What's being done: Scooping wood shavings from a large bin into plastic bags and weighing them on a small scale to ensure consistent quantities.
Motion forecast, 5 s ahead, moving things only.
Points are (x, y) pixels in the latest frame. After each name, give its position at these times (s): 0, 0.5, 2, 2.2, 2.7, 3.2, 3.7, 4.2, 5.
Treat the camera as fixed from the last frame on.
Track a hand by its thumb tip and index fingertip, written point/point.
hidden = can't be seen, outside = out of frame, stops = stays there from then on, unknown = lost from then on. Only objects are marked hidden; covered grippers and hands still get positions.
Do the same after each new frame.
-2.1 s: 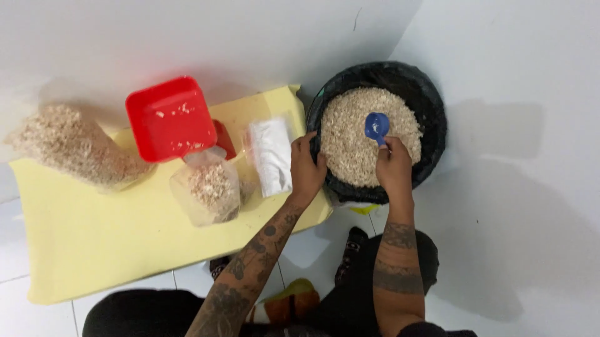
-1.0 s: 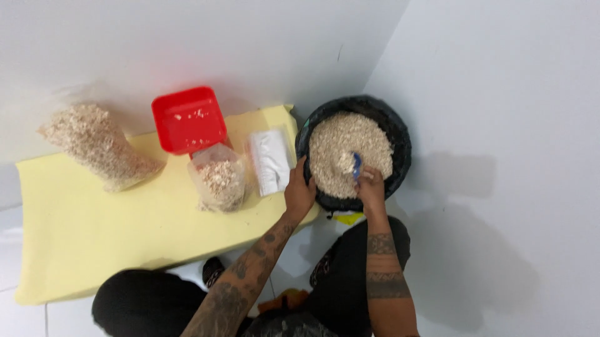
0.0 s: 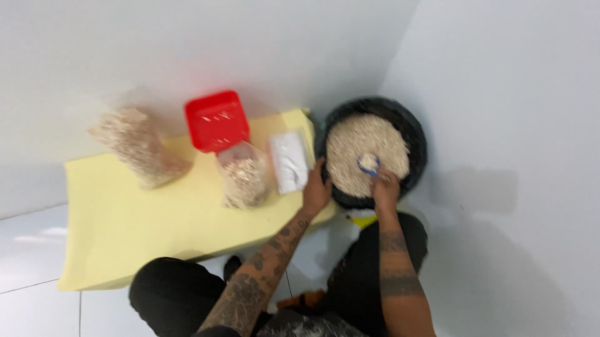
blue plastic scoop: (369, 165) (379, 162) (246, 162) (245, 161) (242, 173) (246, 173) (247, 173) (249, 174) (278, 166)
left hand: (330, 179)/(323, 156) (323, 213)/(323, 194) (246, 185)/(235, 154) (247, 185)/(236, 153) (244, 188)/(234, 154) (243, 191)/(232, 158) (246, 192)/(233, 161) (247, 197)/(231, 167) (255, 205)/(239, 189)
right hand: (375, 176)/(380, 170) (381, 175)/(388, 168) (263, 182)/(255, 171) (263, 183)/(255, 169) (262, 191)/(251, 182) (265, 190)/(256, 181) (266, 193)/(257, 182) (269, 193)/(259, 182) (295, 184)/(291, 174)

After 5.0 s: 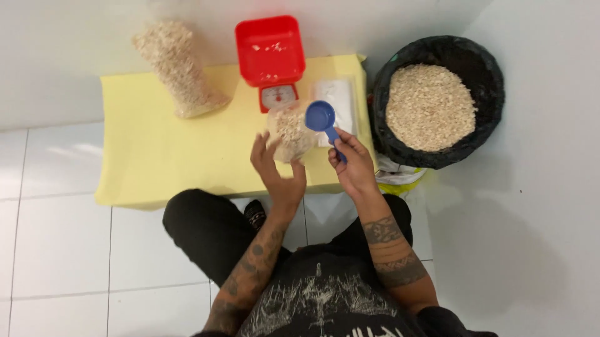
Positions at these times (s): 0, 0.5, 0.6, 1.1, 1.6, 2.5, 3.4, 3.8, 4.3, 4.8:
blue plastic scoop: (322, 119) (406, 140) (413, 142) (425, 125) (413, 114) (395, 124) (405, 128) (406, 128) (411, 127) (410, 126)
left hand: (295, 159)/(281, 139) (336, 197)/(337, 184) (337, 199)/(337, 186) (369, 211)/(373, 196) (379, 126)/(373, 108) (385, 135)/(372, 113) (384, 142)/(370, 119) stops
right hand: (338, 141)/(335, 130) (415, 163)/(414, 154) (424, 164)/(422, 156) (430, 150)/(433, 138) (421, 128)/(421, 117) (407, 134)/(401, 125) (417, 144)/(421, 131) (419, 141)/(421, 132) (424, 142)/(430, 132) (422, 142)/(428, 131)

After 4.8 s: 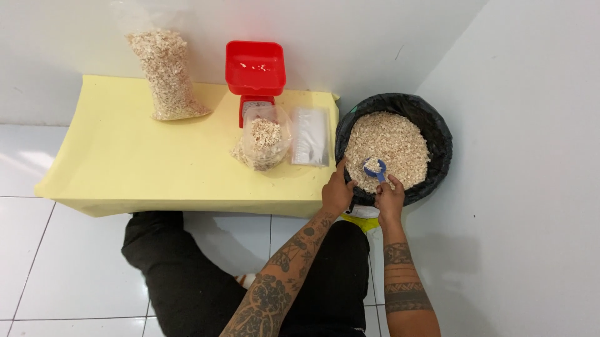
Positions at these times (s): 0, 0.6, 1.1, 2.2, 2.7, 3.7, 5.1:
blue plastic scoop: (376, 168) (387, 167) (395, 150) (274, 138) (275, 140) (383, 167) (382, 164)
partly filled clear bag of wood shavings: (263, 139) (263, 139) (263, 139) (267, 154) (269, 155) stops
left hand: (354, 180)/(343, 159) (356, 191)/(355, 168) (279, 169)/(283, 162) (262, 169)/(249, 141) (261, 170)/(249, 142) (248, 183)/(231, 158) (275, 188)/(251, 164)
right hand: (385, 183)/(390, 176) (393, 183)/(397, 174) (404, 169)/(406, 159) (290, 161)/(282, 152) (291, 163)/(283, 152) (385, 178)/(391, 176) (273, 190)/(285, 164)

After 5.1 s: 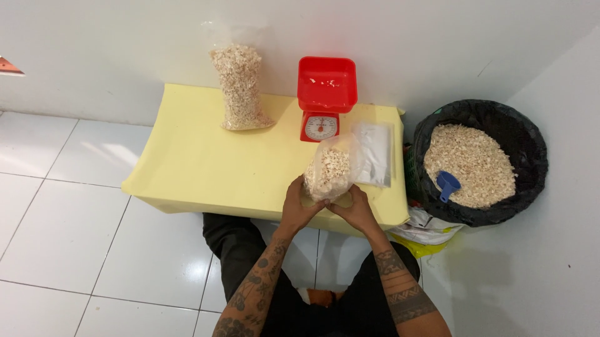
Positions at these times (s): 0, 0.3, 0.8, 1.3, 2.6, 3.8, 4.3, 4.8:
partly filled clear bag of wood shavings: (330, 170) (333, 132) (332, 47) (325, 60) (332, 109) stops
left hand: (330, 203)/(306, 175) (327, 170)/(302, 141) (319, 78)/(299, 53) (318, 89)/(291, 67) (315, 144)/(292, 124) (310, 203)/(305, 199) stops
right hand: (328, 204)/(340, 177) (321, 173)/(344, 143) (321, 89)/(345, 71) (320, 97)/(337, 83) (343, 160)/(359, 140) (340, 204)/(344, 220) stops

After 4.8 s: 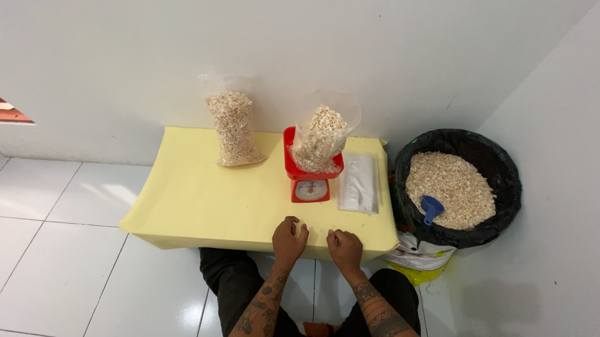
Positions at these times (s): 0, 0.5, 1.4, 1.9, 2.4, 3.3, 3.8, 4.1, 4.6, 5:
partly filled clear bag of wood shavings: (321, 138) (321, 138) (321, 138) (322, 135) (339, 131) (330, 216) (331, 220) (334, 227) (332, 228) (331, 231)
left hand: (304, 226)/(298, 223) (304, 226)/(297, 224) (279, 151)/(279, 140) (304, 135)/(300, 130) (311, 167)/(310, 138) (318, 246)/(315, 221) (322, 219)/(304, 203) (319, 231)/(317, 218) (314, 244)/(321, 219) (308, 248)/(311, 217)
right hand: (332, 230)/(336, 246) (331, 231)/(335, 246) (349, 161)/(369, 145) (334, 143)/(341, 130) (365, 147)/(364, 129) (354, 218)/(350, 208) (351, 226)/(342, 225) (363, 225)/(359, 221) (346, 229)/(344, 216) (359, 230)/(353, 217)

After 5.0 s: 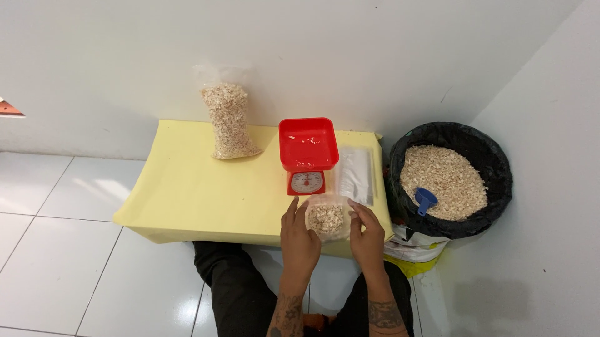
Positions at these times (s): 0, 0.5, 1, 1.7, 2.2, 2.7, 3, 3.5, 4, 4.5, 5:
blue plastic scoop: (426, 199) (426, 199) (426, 199) (426, 199) (426, 199) (426, 199) (426, 199) (426, 199) (412, 198) (406, 208) (404, 210)
partly filled clear bag of wood shavings: (327, 218) (329, 217) (328, 210) (324, 195) (315, 191) stops
left hand: (305, 234)/(307, 203) (310, 231)/(309, 201) (305, 230)/(306, 197) (291, 192)/(280, 176) (290, 210)/(292, 196) (286, 210)/(281, 199) (282, 215)/(272, 200) (327, 232)/(312, 220) (389, 199)/(381, 187) (387, 204)/(376, 181) (389, 213)/(377, 188)
right hand: (355, 216)/(349, 204) (347, 219)/(346, 205) (350, 210)/(339, 186) (352, 208)/(349, 193) (328, 200)/(332, 194) (340, 194)/(337, 186) (357, 203)/(352, 193) (405, 220)/(421, 216) (401, 214)/(408, 208) (412, 220)/(414, 223) (418, 228)/(418, 221)

